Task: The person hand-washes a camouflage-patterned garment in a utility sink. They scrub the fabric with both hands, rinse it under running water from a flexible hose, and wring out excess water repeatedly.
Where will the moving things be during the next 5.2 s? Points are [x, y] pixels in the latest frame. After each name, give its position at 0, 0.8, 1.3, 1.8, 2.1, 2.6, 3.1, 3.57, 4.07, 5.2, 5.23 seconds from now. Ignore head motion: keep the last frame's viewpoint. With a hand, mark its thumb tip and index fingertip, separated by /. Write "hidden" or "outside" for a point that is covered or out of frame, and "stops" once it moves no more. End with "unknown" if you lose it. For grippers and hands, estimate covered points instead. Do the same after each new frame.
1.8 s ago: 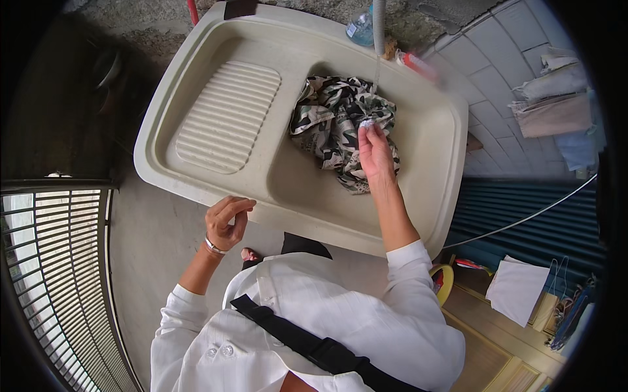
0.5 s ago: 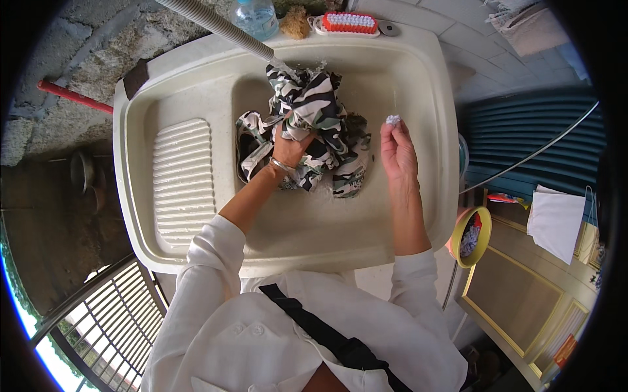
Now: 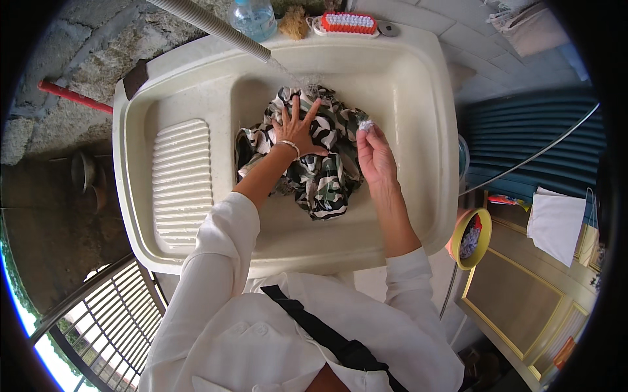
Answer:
camouflage-patterned garment: [309, 152] [318, 140] [313, 144] [307, 147] [307, 152] [305, 145] [308, 152] [297, 150] [296, 149] [314, 155] [314, 157]
left hand: [318, 151]/[320, 107] [310, 192]/[315, 161] [302, 168]/[285, 124] [300, 168]/[294, 144] [303, 158]/[292, 133] [282, 118]/[299, 125] [304, 138]/[298, 130] unknown
right hand: [373, 130]/[374, 125] [370, 120]/[372, 115] [317, 141]/[321, 117] [310, 169]/[311, 143] [318, 150]/[314, 132] [306, 152]/[309, 137] [315, 133]/[320, 136] [322, 139]/[325, 130] [323, 135]/[326, 127] [322, 177]/[319, 159] [322, 181]/[317, 165]

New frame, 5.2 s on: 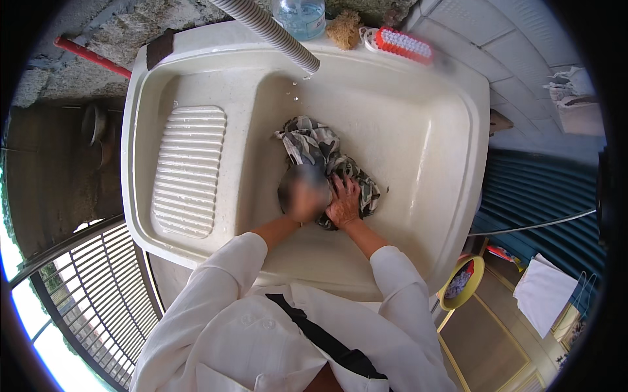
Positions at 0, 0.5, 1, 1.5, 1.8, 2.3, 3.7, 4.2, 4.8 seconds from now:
camouflage-patterned garment: [327, 169] [336, 160] [333, 172] [327, 189] [335, 183] [331, 195] [326, 167] [326, 189] [326, 188]
left hand: [326, 161]/[321, 156] [344, 171]/[347, 156] [330, 155]/[326, 154] [325, 182]/[321, 159] [339, 149]/[333, 144] [333, 180]/[327, 160] [322, 113]/[321, 104] [325, 180]/[321, 168] [333, 181]/[322, 158]
right hand: [330, 196]/[328, 179] [336, 130]/[343, 132] [329, 161]/[336, 161] [330, 180]/[334, 171] [345, 149]/[349, 156] [337, 187]/[341, 175] [333, 144]/[341, 141] [334, 181]/[330, 169] [334, 180]/[332, 161]

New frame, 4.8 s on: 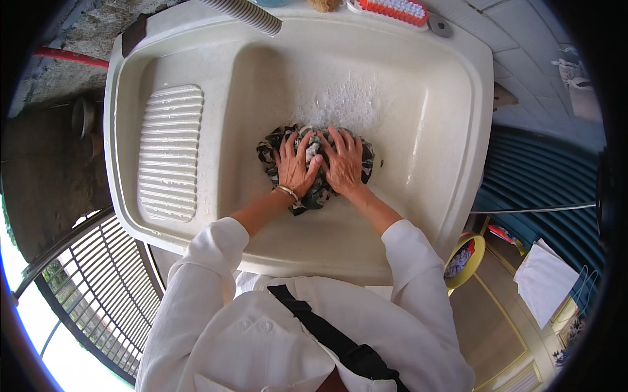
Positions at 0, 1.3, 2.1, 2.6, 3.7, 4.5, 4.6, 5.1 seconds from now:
camouflage-patterned garment: [315, 165] [330, 146] [327, 147] [327, 161] [323, 156] [328, 158] [327, 158] [330, 146]
left hand: [321, 157]/[309, 133] [326, 103]/[319, 105] [321, 109]/[316, 107] [318, 146]/[314, 127] [317, 169]/[312, 149] [327, 176]/[322, 152] [324, 167]/[322, 148] [338, 140]/[335, 120]
right hand: [323, 156]/[321, 135] [334, 102]/[341, 114] [332, 121]/[336, 122] [328, 156]/[332, 133] [323, 170]/[329, 147] [328, 170]/[333, 161] [327, 163]/[331, 156] [335, 112]/[339, 105]

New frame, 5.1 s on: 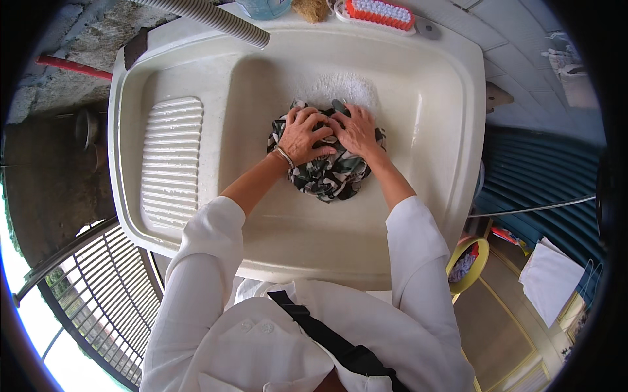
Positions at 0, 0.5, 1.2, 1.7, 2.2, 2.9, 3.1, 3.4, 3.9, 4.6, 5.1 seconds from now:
camouflage-patterned garment: [327, 155] [319, 163] [319, 180] [320, 146] [319, 175] [312, 169] [312, 171] [319, 137] [316, 179] [324, 166] [324, 138]
left hand: [334, 149]/[330, 130] [313, 141]/[313, 129] [317, 192]/[320, 168] [328, 132]/[328, 118] [314, 170]/[309, 150] [323, 167]/[317, 143] [320, 179]/[320, 159] [322, 96]/[313, 99] [313, 185]/[314, 164] [306, 145]/[297, 124] [312, 113]/[309, 110]
right hand: [330, 122]/[334, 115] [320, 144]/[326, 137] [326, 187]/[321, 170] [343, 84]/[338, 86] [321, 172]/[324, 156] [325, 168]/[330, 143] [326, 173]/[327, 154] [341, 79]/[336, 89] [322, 186]/[320, 170] [320, 139]/[329, 121] [324, 108]/[332, 111]

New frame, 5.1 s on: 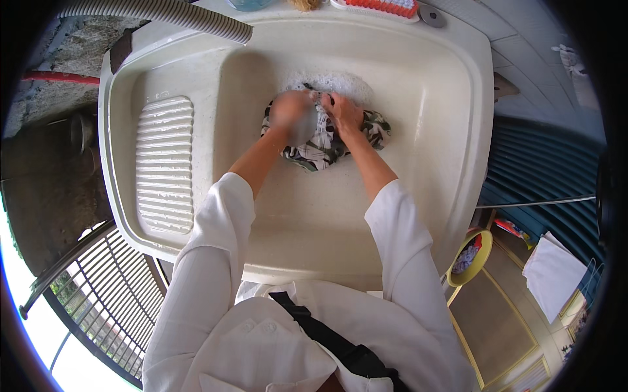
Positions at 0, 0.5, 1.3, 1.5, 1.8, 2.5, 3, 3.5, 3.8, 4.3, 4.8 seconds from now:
camouflage-patterned garment: [322, 130] [314, 154] [317, 147] [314, 161] [312, 122] [315, 159] [324, 138] [314, 152] [311, 124] [312, 167] [321, 130]
left hand: [308, 105]/[305, 101] [313, 161]/[303, 143] [311, 123]/[300, 101] [312, 180]/[307, 157] [302, 90]/[300, 81] [316, 173]/[308, 152] [327, 120]/[326, 101] [305, 146]/[299, 131] [305, 94]/[300, 88] [303, 182]/[299, 165] [318, 101]/[312, 84]
right hand: [321, 98]/[330, 101] [310, 176]/[307, 152] [315, 138]/[325, 115] [310, 179]/[313, 161] [316, 99]/[319, 88] [324, 165]/[319, 150] [325, 99]/[338, 82] [322, 141]/[317, 130] [331, 78]/[331, 83] [317, 174]/[317, 156] [334, 80]/[341, 67]

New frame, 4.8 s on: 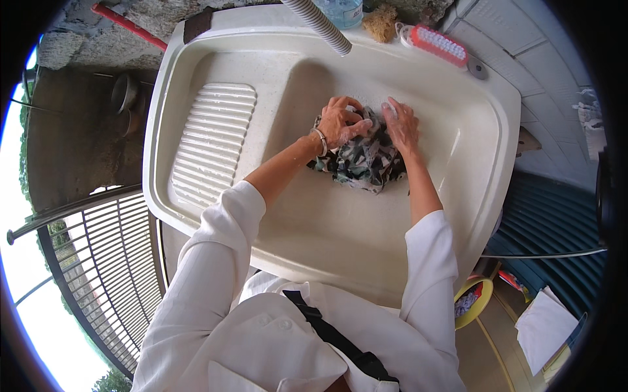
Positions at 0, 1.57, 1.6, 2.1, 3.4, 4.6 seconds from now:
camouflage-patterned garment: [361, 152] [349, 156] [351, 153] [359, 154] [363, 191] [309, 210]
left hand: [366, 124]/[362, 109] [340, 136]/[333, 136] [341, 130]/[332, 133] [290, 117]/[299, 128] [343, 205]/[355, 172] [272, 165]/[308, 155]
right hand: [380, 110]/[388, 99] [357, 150]/[358, 147] [360, 145]/[361, 143] [419, 180]/[422, 175] [470, 172]/[462, 152] [261, 264]/[265, 241]

